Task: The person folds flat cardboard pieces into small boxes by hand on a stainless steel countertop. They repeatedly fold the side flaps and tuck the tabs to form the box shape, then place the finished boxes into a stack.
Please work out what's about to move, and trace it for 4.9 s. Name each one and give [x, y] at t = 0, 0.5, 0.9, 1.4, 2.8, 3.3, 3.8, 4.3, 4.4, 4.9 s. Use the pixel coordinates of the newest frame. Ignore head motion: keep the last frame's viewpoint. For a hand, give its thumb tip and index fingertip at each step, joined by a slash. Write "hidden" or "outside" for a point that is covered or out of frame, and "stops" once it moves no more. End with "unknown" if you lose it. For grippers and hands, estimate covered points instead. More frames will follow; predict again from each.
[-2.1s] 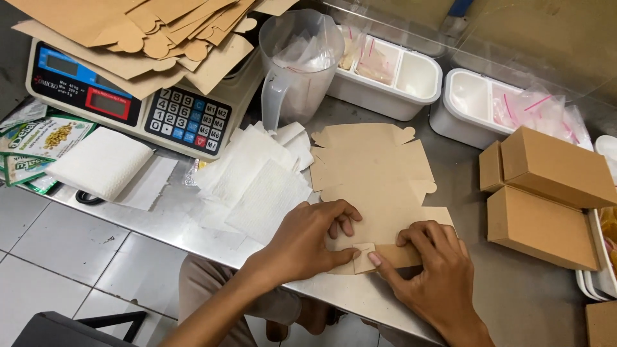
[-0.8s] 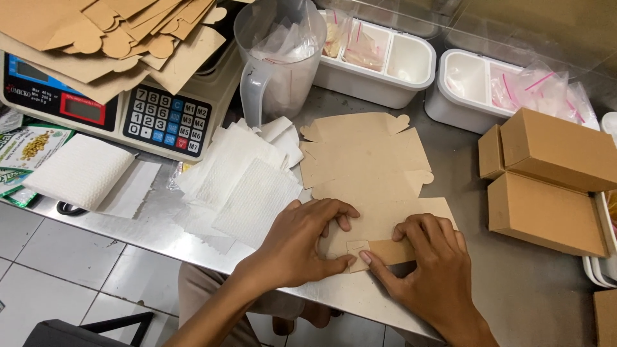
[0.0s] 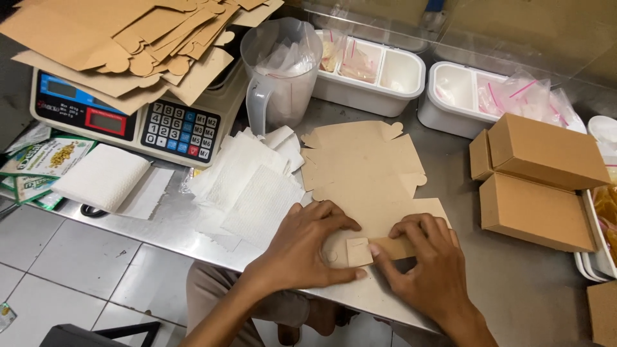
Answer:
flat brown cardboard box blank: [367, 196] [371, 203] [377, 213] [385, 221] [357, 210] [356, 205] [358, 205] stops
left hand: [363, 276]/[356, 232] [340, 280]/[357, 275] [366, 299]/[386, 288] [367, 313]/[362, 257] [375, 270]/[382, 244] [371, 258]/[382, 240] stops
right hand: [375, 248]/[394, 238] [457, 255]/[444, 254] [488, 275]/[452, 250] [431, 294]/[420, 271] [396, 227]/[400, 222] [382, 254]/[385, 202] [391, 246]/[391, 195] [381, 278]/[397, 187] [380, 278]/[396, 188] [396, 234]/[399, 185]

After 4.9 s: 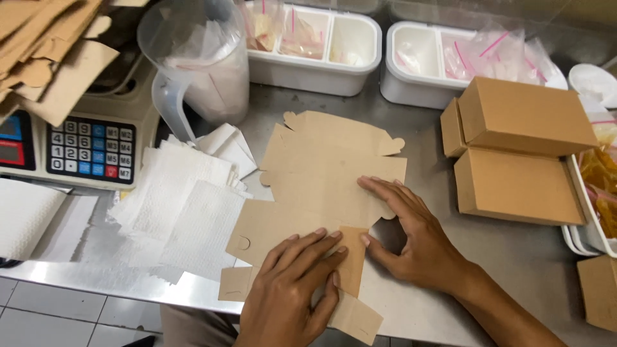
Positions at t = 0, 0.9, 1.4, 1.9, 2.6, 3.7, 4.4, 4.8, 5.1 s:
flat brown cardboard box blank: [318, 214] [315, 214] [316, 216] [316, 212] [330, 221] [337, 214] stops
left hand: [335, 274]/[345, 252] [334, 274]/[344, 251] [337, 277]/[345, 252] [341, 282]/[345, 250] [280, 274]/[252, 232] [291, 214]/[294, 210] [292, 273]/[301, 212] [297, 262]/[302, 210] [299, 237]/[302, 203]
right hand: [363, 236]/[360, 180] [352, 271]/[345, 195] [364, 228]/[352, 192] [352, 277]/[342, 199] [393, 225]/[365, 216] [316, 235]/[309, 184] stops

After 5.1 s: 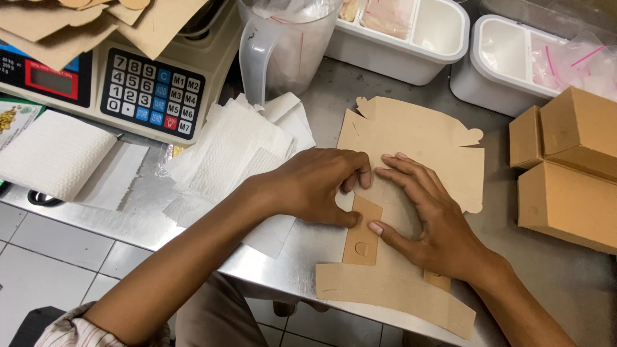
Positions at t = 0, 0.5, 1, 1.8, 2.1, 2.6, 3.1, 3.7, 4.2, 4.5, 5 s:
flat brown cardboard box blank: [405, 209] [407, 213] [408, 213] [407, 213] [407, 214] [407, 214] [407, 213] [410, 214] [417, 215] [429, 239] [422, 253]
left hand: [356, 225]/[361, 190] [355, 202]/[363, 185] [346, 260]/[366, 195] [353, 222]/[362, 193] [357, 209]/[363, 190] [350, 242]/[367, 192] [350, 237]/[367, 191] [356, 201]/[360, 191] [346, 216]/[365, 199] [353, 221]/[377, 209] [387, 204]/[393, 159]
right hand: [372, 227]/[376, 171] [372, 228]/[378, 170] [373, 228]/[379, 170] [373, 228]/[380, 170] [374, 228]/[380, 171] [373, 227]/[380, 170] [373, 228]/[380, 172] [384, 225]/[381, 178] [482, 251]/[441, 233] [509, 278]/[501, 272] [533, 250]/[537, 241]

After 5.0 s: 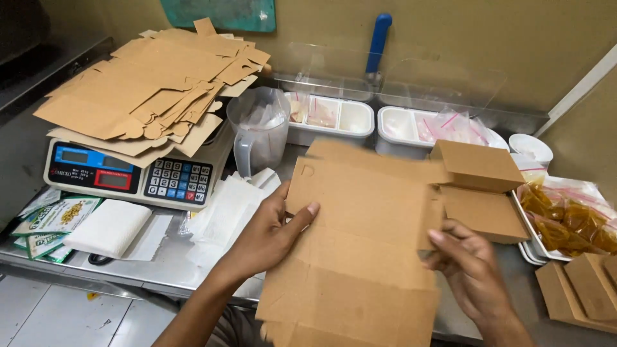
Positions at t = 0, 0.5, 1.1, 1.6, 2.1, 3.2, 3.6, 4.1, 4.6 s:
flat brown cardboard box blank: [357, 246] [347, 267] [331, 260] [331, 259] [334, 259] [334, 261] [335, 261] [347, 254] [356, 249]
left hand: [315, 206]/[321, 188] [369, 239]/[357, 191] [369, 247]/[382, 223] [363, 246]/[380, 223] [364, 245]/[379, 222] [363, 245]/[374, 223] [366, 247]/[376, 217] [316, 201]/[308, 200] [328, 215]/[335, 206]
right hand: [433, 238]/[435, 232] [400, 239]/[404, 237] [387, 231]/[386, 210] [376, 250]/[384, 200] [390, 225]/[389, 200] [390, 232]/[389, 199] [380, 243]/[386, 199] [384, 229]/[378, 223] [352, 218]/[349, 190]

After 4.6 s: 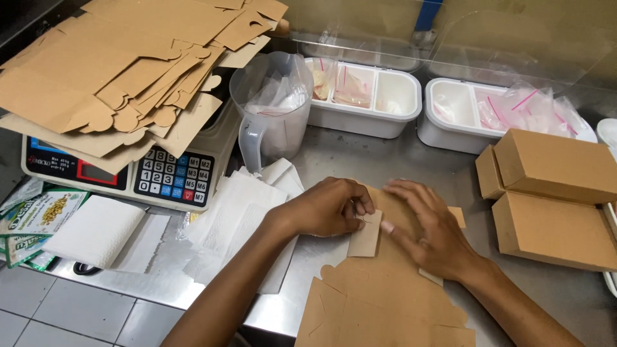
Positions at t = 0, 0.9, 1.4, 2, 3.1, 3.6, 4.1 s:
flat brown cardboard box blank: [390, 270] [398, 279] [396, 280] [394, 273] [394, 290] [430, 198] [401, 303]
left hand: [357, 224]/[366, 213] [353, 258]/[360, 199] [356, 229]/[359, 199] [351, 256]/[366, 199] [380, 243]/[350, 222] [357, 182]/[367, 161] [337, 337]/[356, 337]
right hand: [386, 228]/[384, 192] [378, 246]/[373, 196] [378, 245]/[373, 196] [377, 245]/[374, 192] [424, 246]/[451, 234] [544, 212]/[557, 204] outside

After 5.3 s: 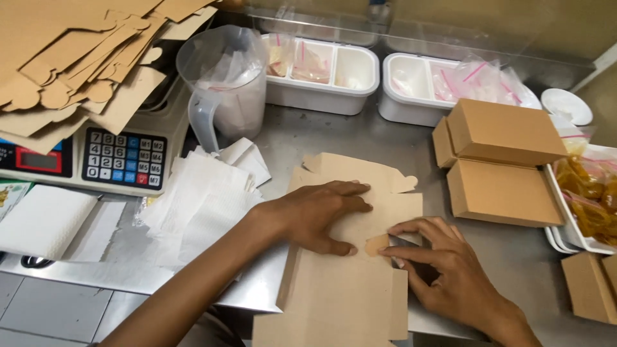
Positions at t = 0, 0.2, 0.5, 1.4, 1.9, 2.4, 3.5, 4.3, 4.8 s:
flat brown cardboard box blank: [345, 255] [324, 252] [323, 253] [326, 238] [328, 242] [328, 240] [332, 245] [338, 242] [368, 248]
left hand: [349, 254]/[369, 208] [351, 243]/[361, 211] [354, 242]/[358, 212] [346, 264]/[361, 238] [351, 267]/[360, 244] [352, 265]/[362, 241] [308, 245]/[297, 211] [307, 250]/[297, 214] [331, 267]/[336, 246]
right hand: [401, 260]/[378, 253] [385, 257]/[364, 252] [369, 252]/[358, 225] [369, 242]/[363, 223] [367, 248]/[360, 219] [366, 245]/[357, 212] [371, 225]/[347, 197] [377, 221]/[344, 195] [351, 210]/[347, 198]

